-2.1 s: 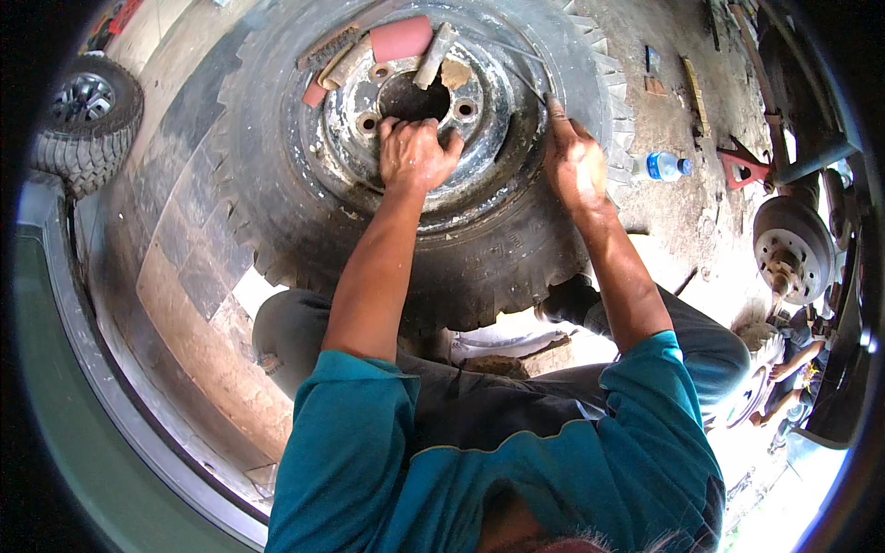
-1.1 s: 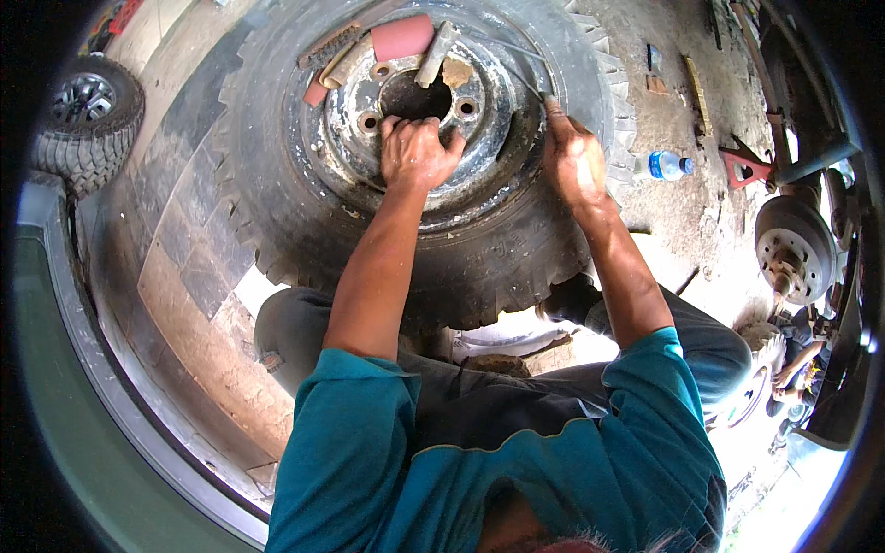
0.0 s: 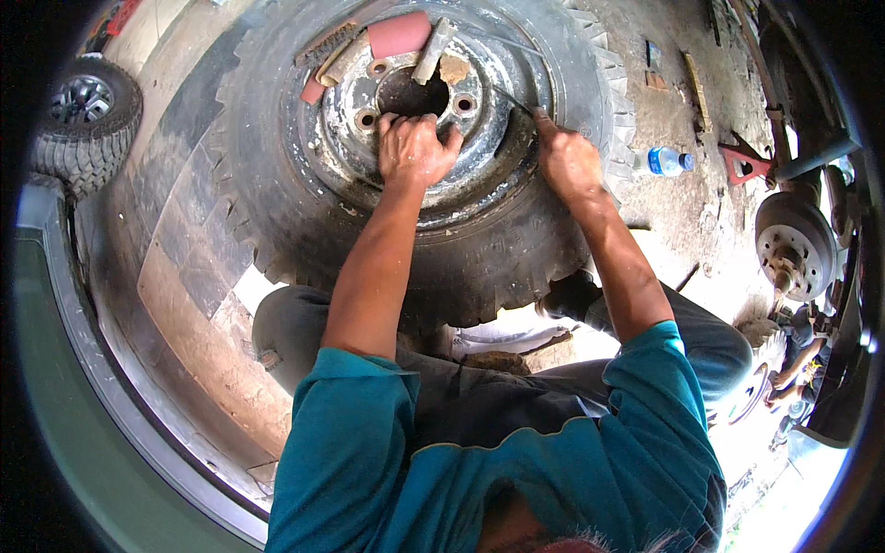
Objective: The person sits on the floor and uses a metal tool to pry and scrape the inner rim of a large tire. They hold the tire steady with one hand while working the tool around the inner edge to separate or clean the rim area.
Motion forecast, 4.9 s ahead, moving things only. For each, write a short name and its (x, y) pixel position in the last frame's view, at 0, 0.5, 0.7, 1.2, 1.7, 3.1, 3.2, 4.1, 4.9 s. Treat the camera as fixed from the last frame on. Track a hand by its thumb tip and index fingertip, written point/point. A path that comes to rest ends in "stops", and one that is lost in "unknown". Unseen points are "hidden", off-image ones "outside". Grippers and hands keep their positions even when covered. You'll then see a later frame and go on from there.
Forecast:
thin metal scraping tool: (520, 105) (527, 90) (530, 88) (519, 104) (530, 88) (522, 106) (526, 104) (520, 107) (517, 115)
right hand: (549, 133)/(540, 106) (549, 127)/(540, 97) (550, 126)/(541, 99) (548, 131)/(537, 108) (553, 133)/(540, 103) (551, 133)/(536, 106) (551, 137)/(537, 110) (552, 138)/(535, 112) (545, 146)/(538, 126)

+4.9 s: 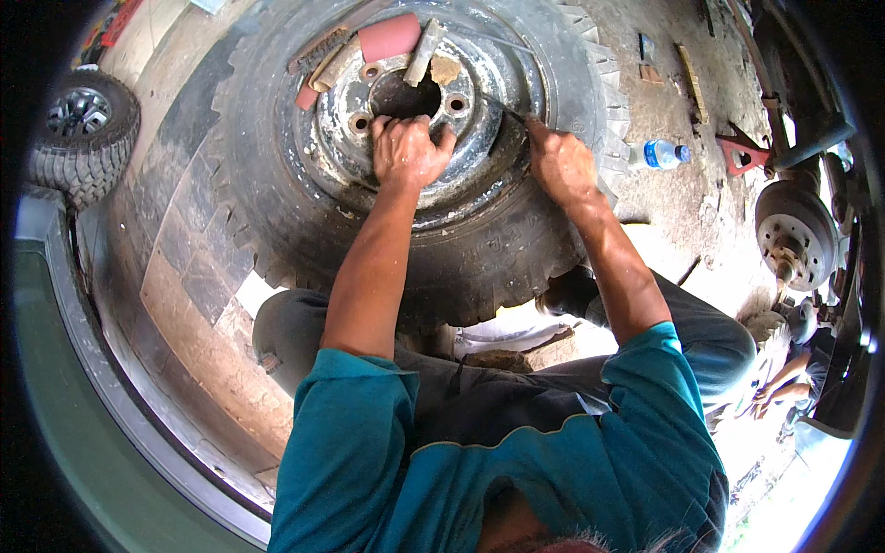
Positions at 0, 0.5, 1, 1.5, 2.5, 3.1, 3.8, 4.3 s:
thin metal scraping tool: (510, 112) (519, 115) (517, 103) (511, 114) (510, 111) (513, 98) (519, 78) (509, 94)
right hand: (540, 142)/(533, 123) (544, 146)/(536, 125) (545, 140)/(534, 113) (539, 144)/(529, 123) (520, 127)/(518, 108) (531, 122)/(526, 104) (527, 117)/(524, 89) (531, 124)/(521, 101)

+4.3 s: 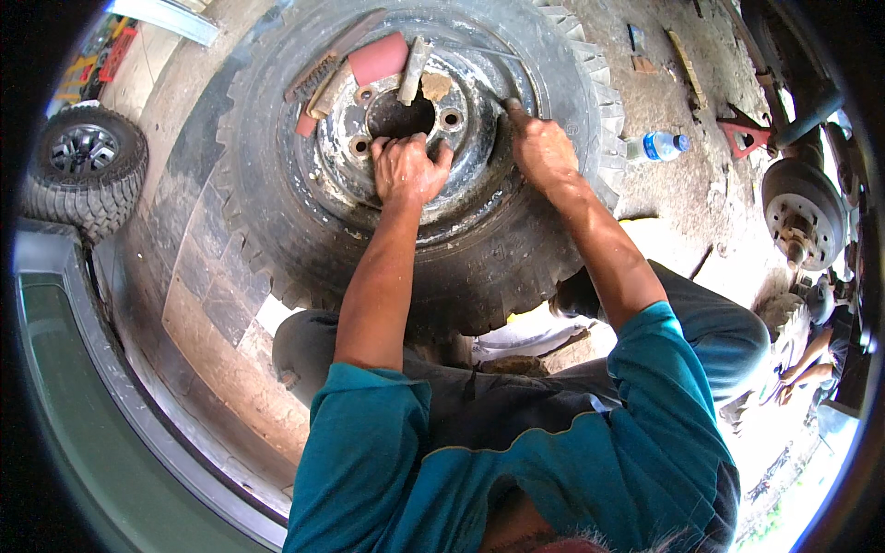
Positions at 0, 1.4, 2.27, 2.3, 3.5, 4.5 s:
thin metal scraping tool: (501, 101) (501, 96) (501, 73) (491, 103) (526, 67) (522, 88)
left hand: (443, 142)/(422, 145) (444, 142)/(422, 141) (442, 143)/(420, 143) (441, 143)/(420, 143) (444, 142)/(423, 142) (408, 218)/(393, 208)
right hand: (525, 129)/(513, 106) (514, 116)/(511, 98) (502, 118)/(494, 100) (501, 119)/(493, 101) (535, 84)/(534, 72) (550, 72)/(543, 66)

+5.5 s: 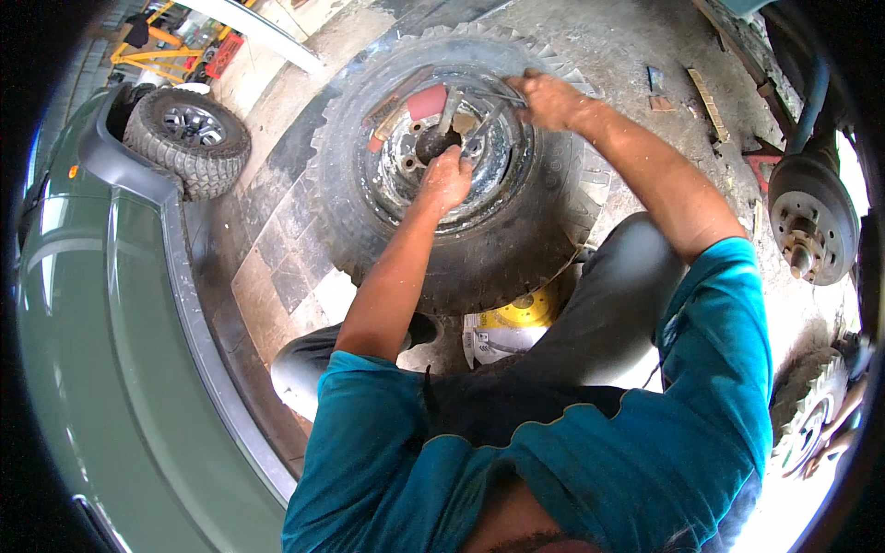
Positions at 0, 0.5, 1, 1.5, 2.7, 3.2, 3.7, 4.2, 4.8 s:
left hand: (465, 161)/(457, 156) (452, 155)/(447, 155) (465, 149)/(459, 147) (465, 136)/(459, 134) (467, 145)/(459, 146) (466, 147)/(458, 147) (467, 149)/(458, 153) (464, 149)/(456, 150) (460, 143)/(454, 144)
right hand: (516, 110)/(505, 80) (540, 125)/(547, 90) (552, 124)/(550, 90) (555, 123)/(551, 90) unknown

